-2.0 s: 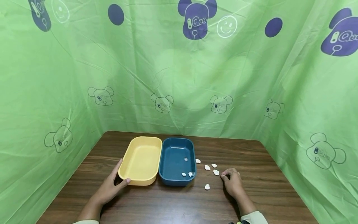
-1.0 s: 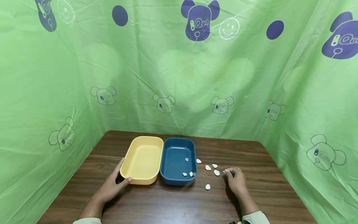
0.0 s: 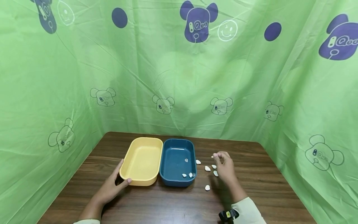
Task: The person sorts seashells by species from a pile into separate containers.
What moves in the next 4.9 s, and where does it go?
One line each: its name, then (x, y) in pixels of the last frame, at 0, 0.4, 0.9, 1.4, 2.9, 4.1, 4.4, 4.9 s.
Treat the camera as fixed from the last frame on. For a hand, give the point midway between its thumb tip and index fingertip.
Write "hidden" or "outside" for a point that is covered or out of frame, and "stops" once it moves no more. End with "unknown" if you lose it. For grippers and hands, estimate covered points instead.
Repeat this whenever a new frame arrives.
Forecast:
small white seashell: (213, 157) (206, 155) (197, 155) (175, 167) stops
right hand: (213, 158) (207, 155) (197, 155) (196, 156) (215, 159) (220, 169) (219, 172) (217, 176)

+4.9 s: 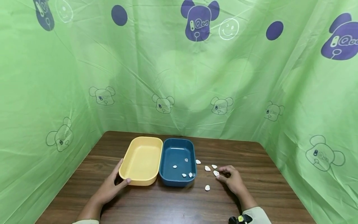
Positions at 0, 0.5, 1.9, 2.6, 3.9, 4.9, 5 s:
white oval seashell: (216, 174) (216, 174) (216, 173) (217, 172) (215, 158) (198, 150) (196, 150)
right hand: (217, 176) (217, 177) (217, 176) (217, 176) (215, 162) (198, 154) (196, 153)

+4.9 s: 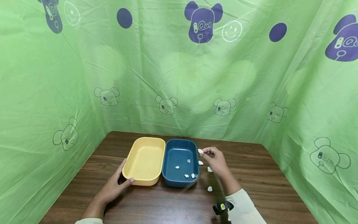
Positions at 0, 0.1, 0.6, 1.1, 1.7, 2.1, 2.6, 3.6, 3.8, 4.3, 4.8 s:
white oval seashell: (201, 151) (199, 151) (187, 149) (172, 151) (159, 154) (156, 155) hidden hidden hidden hidden hidden
right hand: (201, 155) (198, 154) (186, 152) (171, 154) (158, 157) (155, 157) (159, 157) (176, 156) (182, 155) (199, 155) (209, 157)

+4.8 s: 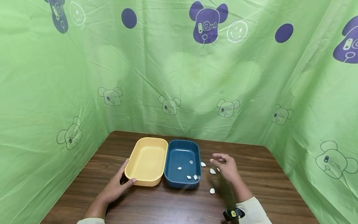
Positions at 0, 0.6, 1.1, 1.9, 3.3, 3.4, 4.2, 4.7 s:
white teardrop seashell: (219, 169) (219, 169) (219, 169) (219, 169) (220, 169) (220, 169) (221, 166) (217, 161)
right hand: (212, 159) (218, 164) (223, 168) (222, 170) (220, 172) (220, 172) (221, 169) (218, 164)

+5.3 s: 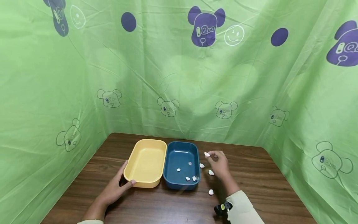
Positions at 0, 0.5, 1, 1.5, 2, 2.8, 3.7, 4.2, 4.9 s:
white teardrop seashell: (207, 154) (194, 150) (181, 150) (169, 154) (161, 156) (159, 171) stops
right hand: (207, 157) (193, 153) (180, 152) (167, 156) (159, 158) (162, 155) (187, 153) (200, 155) (210, 162)

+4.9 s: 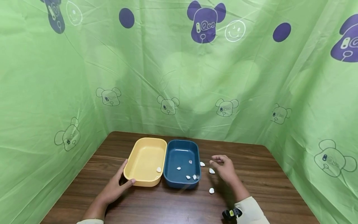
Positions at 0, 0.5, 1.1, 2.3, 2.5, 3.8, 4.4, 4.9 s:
pinkish white seashell: (212, 171) (212, 171) (212, 171) (212, 170) (212, 170) (214, 166) (215, 159) (210, 154)
right hand: (211, 161) (213, 166) (212, 171) (211, 173) (211, 173) (214, 169) (214, 162) (210, 157)

